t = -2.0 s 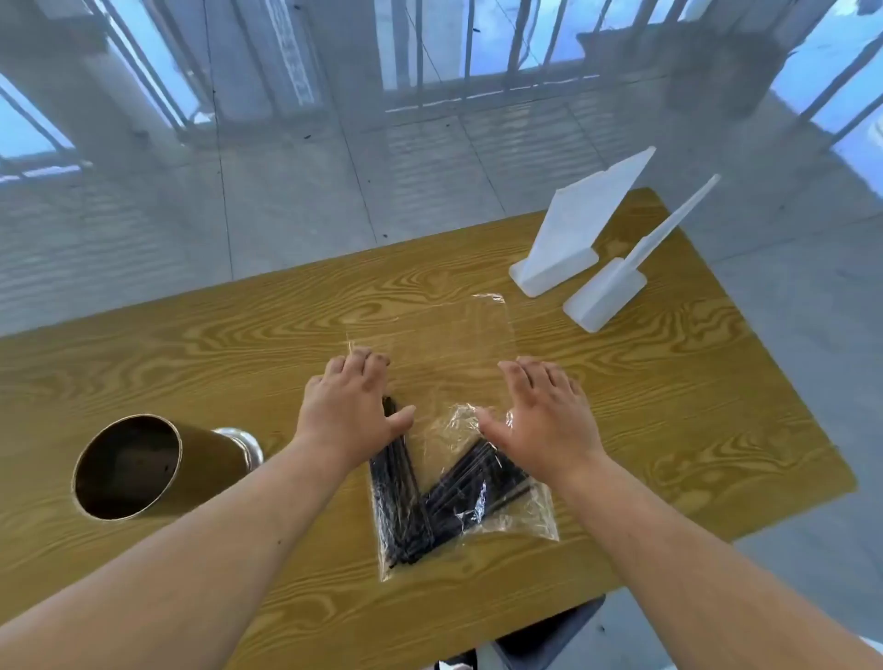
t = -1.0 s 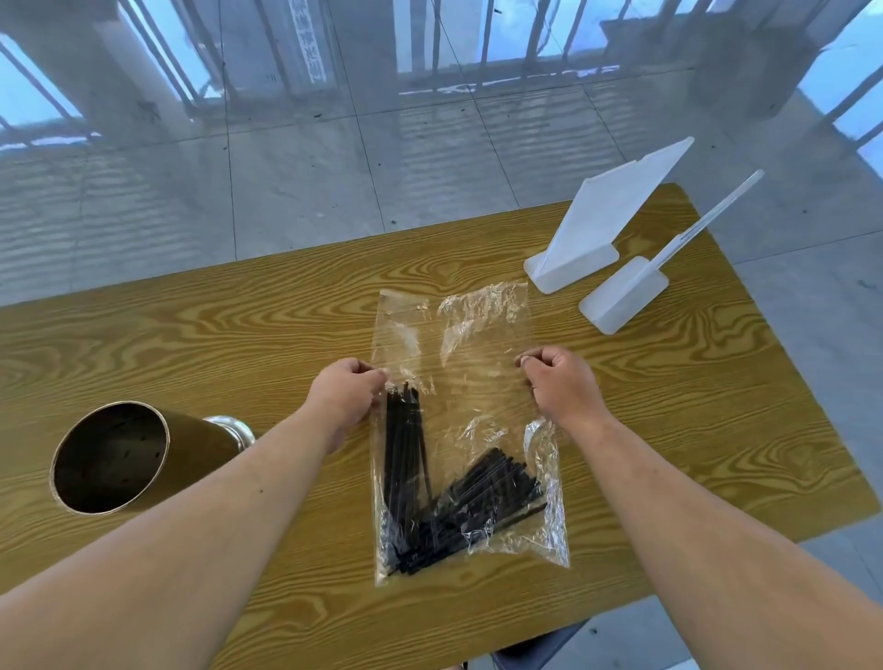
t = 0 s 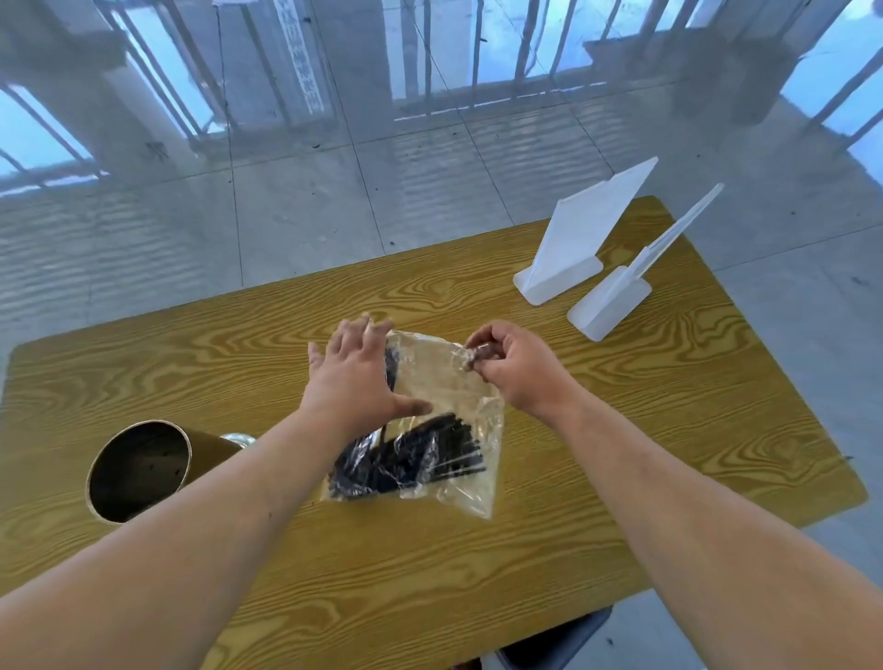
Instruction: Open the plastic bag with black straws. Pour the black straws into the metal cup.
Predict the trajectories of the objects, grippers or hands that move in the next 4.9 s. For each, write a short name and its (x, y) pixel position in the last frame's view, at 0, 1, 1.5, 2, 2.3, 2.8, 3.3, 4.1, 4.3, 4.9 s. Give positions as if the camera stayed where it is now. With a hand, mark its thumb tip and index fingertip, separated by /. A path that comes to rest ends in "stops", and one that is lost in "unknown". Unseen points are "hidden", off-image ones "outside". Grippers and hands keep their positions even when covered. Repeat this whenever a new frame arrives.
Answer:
clear plastic bag: (425, 421) (338, 203) outside hidden hidden hidden hidden hidden hidden hidden
bunch of black straws: (407, 453) (359, 300) hidden hidden hidden hidden hidden hidden hidden hidden
left hand: (437, 404)/(385, 314) (258, 165)/(241, 153) unknown
right hand: (477, 367)/(469, 356) (421, 252)/(428, 259) (165, 30)/outside unknown

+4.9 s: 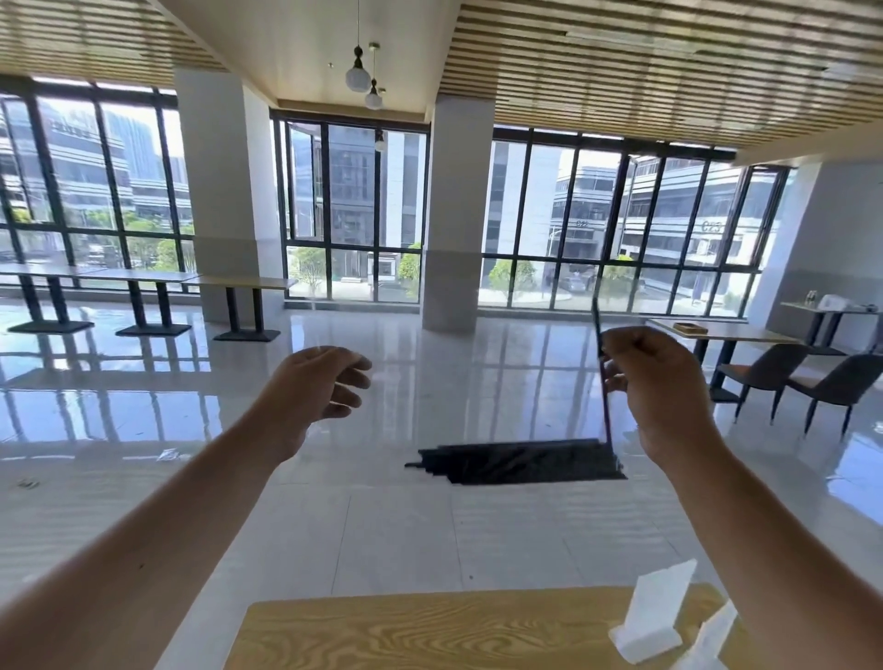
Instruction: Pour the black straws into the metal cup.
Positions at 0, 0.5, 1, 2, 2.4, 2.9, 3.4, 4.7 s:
clear plastic bag: (476, 376) (478, 382) (487, 391) (508, 582) (497, 621) (453, 595) (417, 598) outside
bunch of black straws: (521, 461) (529, 462) (525, 472) (524, 648) outside outside outside outside
left hand: (348, 358)/(365, 370) (352, 360)/(367, 373) (361, 354)/(365, 365) (411, 583)/(413, 581) (398, 633)/(407, 630) (373, 649)/(377, 648) (347, 659)/(348, 659) outside
right hand: (597, 344)/(592, 347) (603, 347)/(595, 352) (626, 344)/(615, 357) (584, 513)/(573, 527) (569, 560)/(560, 574) (501, 538)/(499, 556) (436, 523)/(441, 541) outside

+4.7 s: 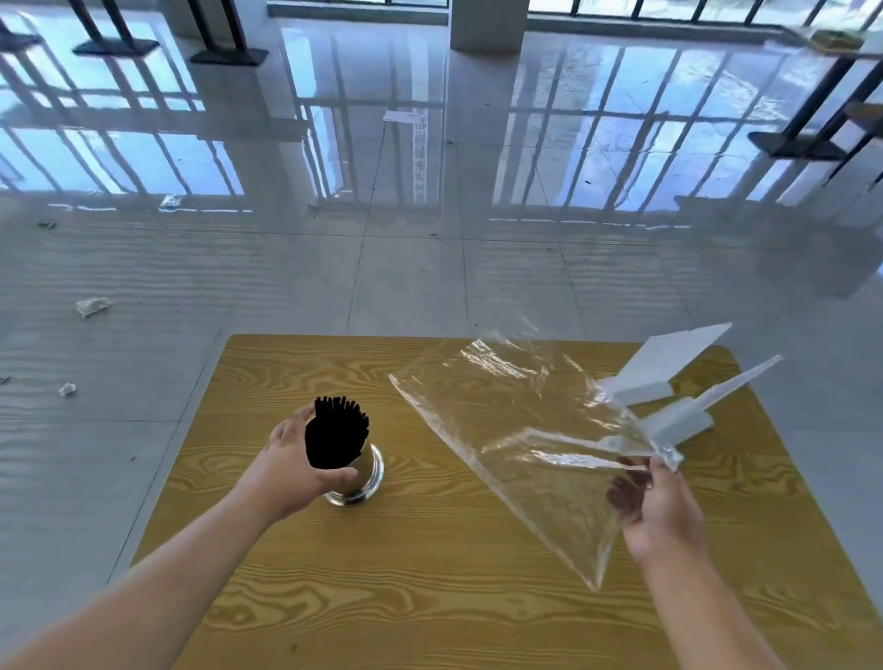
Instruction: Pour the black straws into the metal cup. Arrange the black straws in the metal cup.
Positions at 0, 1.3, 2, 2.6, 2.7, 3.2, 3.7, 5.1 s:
clear plastic bag: (538, 442) (416, 432) stops
bunch of black straws: (337, 431) (334, 427) (332, 431) (312, 422) (301, 415) (288, 411) (288, 411) (330, 433)
small bundle of black straws: hidden hidden hidden hidden (309, 381) (292, 321) (341, 365) hidden
left hand: (360, 474)/(309, 403) (339, 452)/(321, 391) (338, 418)/(341, 414) (326, 387)/(326, 384) (320, 376)/(318, 375) (281, 292)/(277, 291) (311, 352)/(311, 344) (364, 425)/(365, 404)
right hand: (654, 460)/(637, 457) (344, 469)/(374, 416) (352, 428)/(352, 414) (348, 417)/(357, 398) (348, 411)/(357, 392) (339, 361)/(354, 411) (357, 341)/(336, 374) (357, 418)/(357, 412)

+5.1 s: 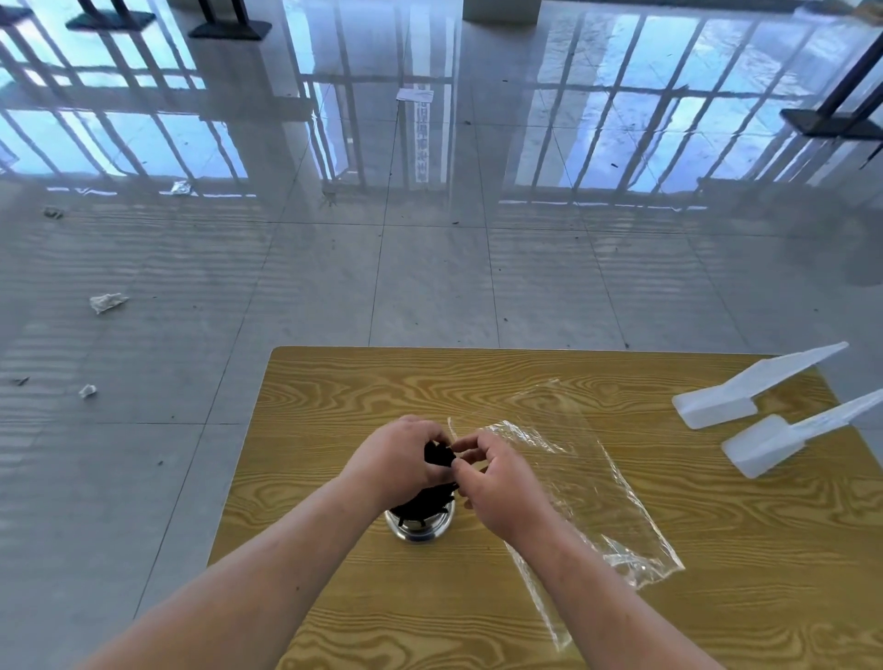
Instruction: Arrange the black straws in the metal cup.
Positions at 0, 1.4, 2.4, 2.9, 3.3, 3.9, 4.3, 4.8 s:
small bundle of black straws: hidden (413, 422) (485, 401) (444, 441) (478, 442) hidden hidden hidden
left hand: (457, 469)/(451, 441) (413, 394)/(416, 387) (399, 430)/(399, 425) (369, 446)/(373, 443) (382, 453)/(389, 455) (411, 485)/(387, 430) (419, 472)/(404, 418) (427, 462)/(431, 430)
right hand: (451, 462)/(448, 453) (466, 443)/(454, 437) (482, 372)/(464, 398) (439, 408)/(429, 437) (472, 422)/(465, 447) (417, 469)/(435, 431) (430, 466)/(427, 459) (445, 477)/(440, 461)

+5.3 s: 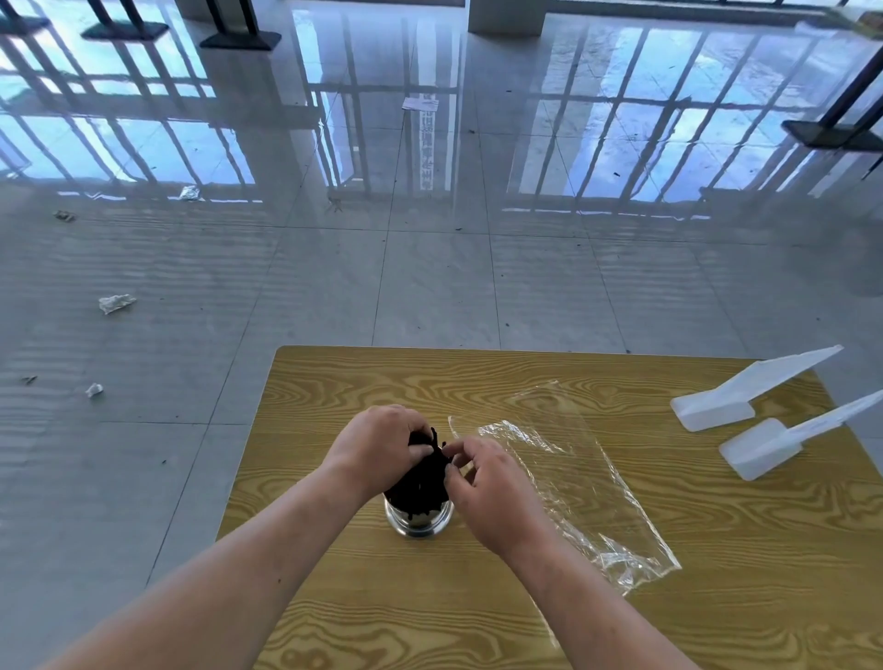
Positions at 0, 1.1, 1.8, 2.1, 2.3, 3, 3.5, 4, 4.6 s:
small bundle of black straws: hidden (411, 409) (462, 378) (469, 410) (443, 439) hidden hidden hidden hidden
small bundle of black straws: hidden hidden hidden hidden hidden hidden hidden (392, 431) (435, 370)
left hand: (428, 442)/(428, 440) (409, 384)/(407, 381) (396, 375)/(399, 373) (398, 434)/(394, 422) (399, 465)/(387, 438) (416, 526)/(417, 468) (410, 472)/(419, 467) (398, 430)/(399, 430) (399, 357)/(399, 350)
right hand: (445, 465)/(440, 455) (453, 444)/(443, 449) (493, 340)/(458, 353) (473, 376)/(455, 400) (444, 406)/(449, 436) (437, 460)/(436, 445) (437, 472)/(437, 468) (448, 461)/(444, 461) (435, 410)/(422, 431)

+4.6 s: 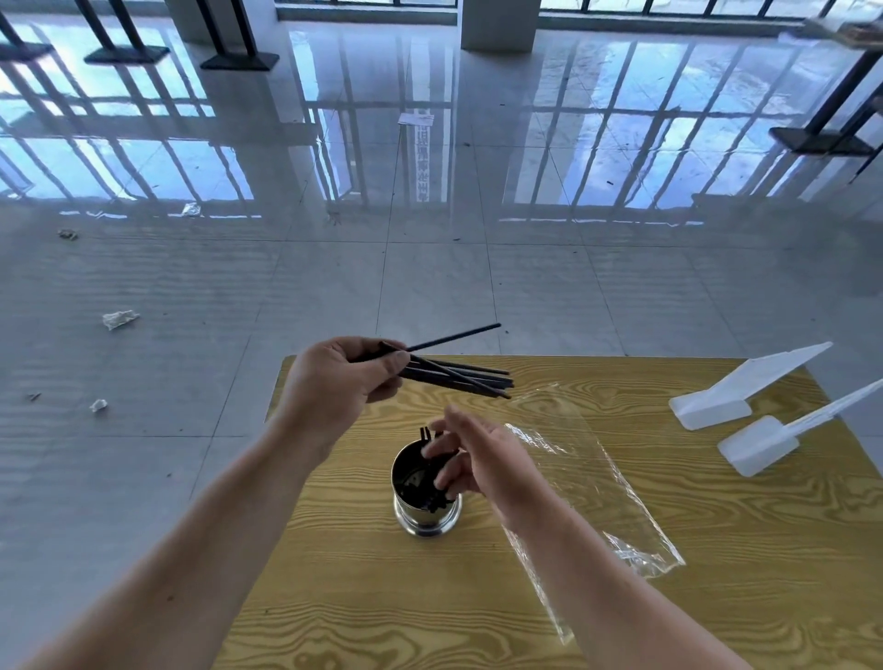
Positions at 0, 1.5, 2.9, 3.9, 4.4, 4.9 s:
bunch of black straws: (422, 474) (437, 460) (427, 470) stops
small bundle of black straws: hidden hidden (397, 387) (411, 395) (426, 405) (433, 409)
single black straw: hidden hidden (409, 386) (417, 423) (433, 475) (406, 614)
left hand: (407, 358)/(407, 353) (454, 498)/(439, 477) (380, 358)/(366, 364) (356, 387)/(358, 390) (369, 401)/(370, 402) (375, 414)/(377, 419)
right hand: (442, 409)/(429, 431) (455, 477)/(450, 475) (480, 447)/(466, 453) (431, 428)/(431, 436) (436, 424)/(438, 427) (446, 409)/(448, 422)

